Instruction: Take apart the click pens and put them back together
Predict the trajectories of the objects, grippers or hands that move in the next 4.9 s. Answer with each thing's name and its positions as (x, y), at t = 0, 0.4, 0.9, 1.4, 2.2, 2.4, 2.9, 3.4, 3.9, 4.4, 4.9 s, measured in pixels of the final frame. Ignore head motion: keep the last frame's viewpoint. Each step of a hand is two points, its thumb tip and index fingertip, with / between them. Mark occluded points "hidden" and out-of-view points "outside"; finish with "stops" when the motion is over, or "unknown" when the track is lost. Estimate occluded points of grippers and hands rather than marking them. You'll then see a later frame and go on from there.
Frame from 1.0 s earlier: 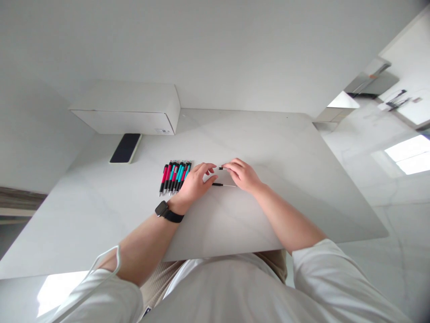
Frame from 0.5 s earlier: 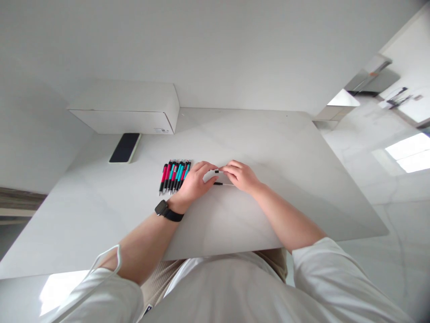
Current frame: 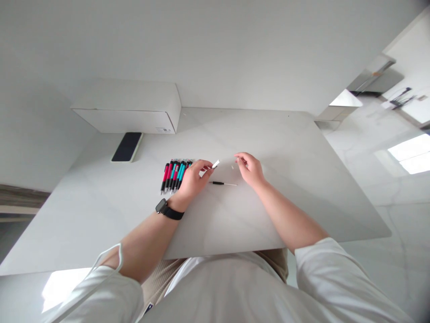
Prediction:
white click pen barrel: (214, 165) (216, 163) (221, 164) (224, 166) (226, 168) (233, 161) (238, 156) (236, 160) (236, 161) (228, 168) (227, 169)
black pen grip with refill: (219, 183) (219, 183) (219, 183) (219, 183) (219, 183) (219, 183) (220, 181) (209, 164) (210, 165) (214, 169) (215, 170)
left hand: (211, 171)/(213, 168) (211, 171)/(212, 168) (212, 172)/(214, 170) (214, 174)/(216, 171) (217, 176)/(219, 173) (215, 176)/(219, 170) (217, 182)/(218, 181) (207, 167)/(208, 166) (207, 169)/(208, 168) (212, 171)/(212, 169) (212, 171)/(214, 172)
right hand: (238, 160)/(234, 157) (235, 169)/(232, 168) (237, 160)/(235, 159) (233, 163)/(234, 159) (226, 171)/(224, 169) (234, 161)/(232, 162) (239, 156)/(239, 157) (234, 161)/(232, 158) (234, 162)/(231, 159) (229, 169)/(225, 166) (228, 170)/(223, 168)

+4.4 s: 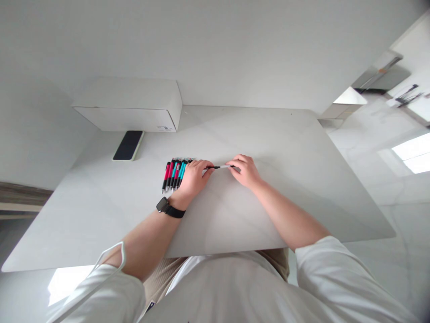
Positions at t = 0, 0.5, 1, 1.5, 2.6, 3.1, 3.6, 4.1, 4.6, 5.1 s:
white click pen barrel: (230, 167) (229, 168) (227, 167) (227, 167) (227, 167) (228, 167) (227, 167) (243, 158) (245, 156) (247, 155)
black pen grip with refill: (215, 168) (216, 169) (217, 166) (217, 167) (216, 167) (217, 167) (215, 167) (241, 169) (243, 166) (246, 166)
left hand: (213, 169)/(214, 168) (213, 170)/(215, 171) (212, 168)/(213, 164) (212, 168)/(213, 170) (214, 171)/(213, 168) (213, 169)/(213, 171) (212, 168)/(212, 168) (221, 180)/(216, 183) (220, 183)/(209, 187) (221, 183)/(209, 188)
right hand: (231, 168)/(226, 165) (230, 169)/(225, 167) (229, 167)/(226, 166) (229, 167)/(226, 166) (230, 167)/(226, 166) (230, 167)/(226, 166) (229, 169)/(227, 166) (245, 151)/(244, 147) (247, 149)/(247, 146) (249, 148)/(249, 144)

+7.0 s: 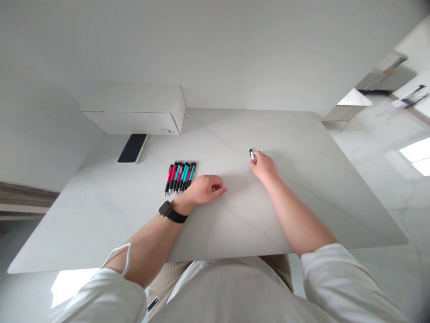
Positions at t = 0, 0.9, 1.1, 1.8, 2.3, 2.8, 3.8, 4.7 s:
teal click pen barrel: (192, 171) (192, 171) (208, 174) (227, 164) (226, 165) stops
black pen grip: (189, 183) hidden hidden (212, 168) stops
left hand: (225, 188)/(218, 191) (212, 177)/(220, 169) (208, 177)/(211, 165) (214, 172)/(215, 169) (215, 171)/(214, 174) (216, 172)/(215, 171) stops
right hand: (253, 160)/(255, 154) (236, 168)/(231, 164) (232, 172)/(227, 169) (236, 163)/(236, 163) (236, 162)/(236, 163) (236, 163)/(234, 165) (233, 168)/(233, 166) (234, 166)/(235, 164)

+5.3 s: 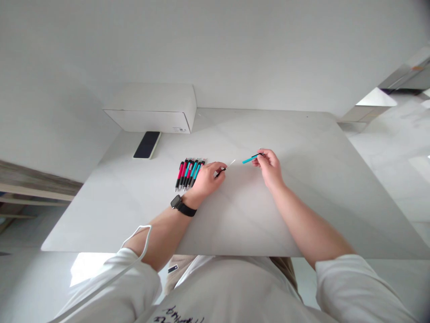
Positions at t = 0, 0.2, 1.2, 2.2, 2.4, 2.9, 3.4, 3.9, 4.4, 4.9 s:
teal click pen barrel: (250, 160) (250, 164) (249, 162) (247, 165) (248, 166) (247, 172) stops
white ink refill: (230, 163) (229, 162) (230, 163) (231, 164) (232, 165) (235, 170) (238, 166) (242, 161) (235, 169) (232, 167)
small metal spring: hidden hidden hidden hidden hidden hidden hidden (229, 165) (239, 169) (239, 169)
right hand: (258, 156)/(258, 153) (255, 160)/(254, 158) (250, 162)/(247, 159) (248, 169)/(246, 163) (247, 170)/(246, 165) (241, 170)/(240, 170) (249, 161)/(249, 163) (257, 155)/(256, 157) (234, 156)/(236, 160) (233, 154)/(234, 156)

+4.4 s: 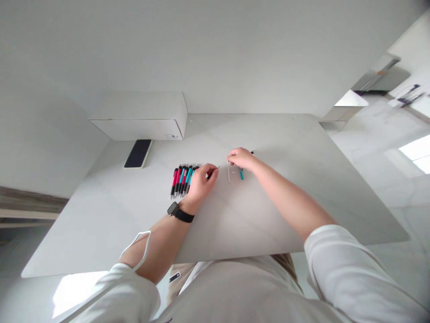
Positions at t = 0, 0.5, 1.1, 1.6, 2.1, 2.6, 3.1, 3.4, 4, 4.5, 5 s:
black pen grip: (211, 173) (211, 173) (207, 170) (209, 170) (215, 171) (221, 165) (218, 166) (219, 166) (217, 166) (221, 163) (220, 168)
silver pen tip: hidden hidden hidden hidden (208, 175) (214, 167) hidden hidden hidden hidden hidden
small metal spring: (234, 171) (234, 171) (227, 172) (222, 172) stops
left hand: (217, 171)/(217, 172) (217, 171)/(217, 172) (214, 168)/(215, 169) (215, 168)/(217, 167) (221, 174)/(217, 164) (213, 168)/(214, 168) (211, 167)/(211, 169) (210, 166)/(211, 169) (210, 167)/(211, 170) (207, 170)/(210, 171) (207, 173)/(211, 171)
right hand: (227, 159)/(230, 163) (226, 157)/(227, 159) (224, 164)/(223, 164) (224, 168)/(223, 169) (221, 168)/(224, 174) (226, 161)/(228, 168) (222, 164)/(225, 170) (223, 162)/(223, 169) (222, 169)/(222, 167) (226, 165)/(225, 162) (225, 167)/(222, 166)

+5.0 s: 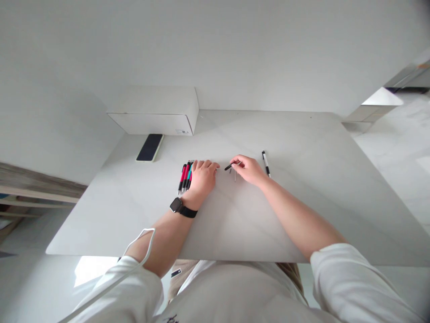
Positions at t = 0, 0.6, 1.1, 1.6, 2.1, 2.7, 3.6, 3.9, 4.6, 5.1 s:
black pen grip: (228, 167) (224, 173) (223, 172) (223, 172) (223, 172) (223, 172) (223, 172) (223, 172) (221, 172) (236, 170)
silver pen tip: hidden (218, 170) (218, 170) (218, 170) (218, 170) (218, 170) (218, 170) (218, 170) (215, 165) (228, 171)
left hand: (215, 171)/(220, 169) (211, 164)/(214, 155) (225, 172)/(214, 183) (247, 211)/(246, 210) (251, 207)/(247, 211) (253, 202)/(248, 209) (249, 206)/(247, 210) (242, 200)/(240, 203) (216, 166)/(216, 166) (227, 173)/(228, 172)
right hand: (234, 166)/(231, 165) (226, 169)/(223, 168) (233, 159)/(232, 162) (233, 162)/(231, 150) (235, 180)/(232, 182) (233, 182)/(230, 182) (231, 182)/(229, 186) (238, 177)/(234, 178) (225, 170)/(221, 172) (242, 171)/(235, 168)

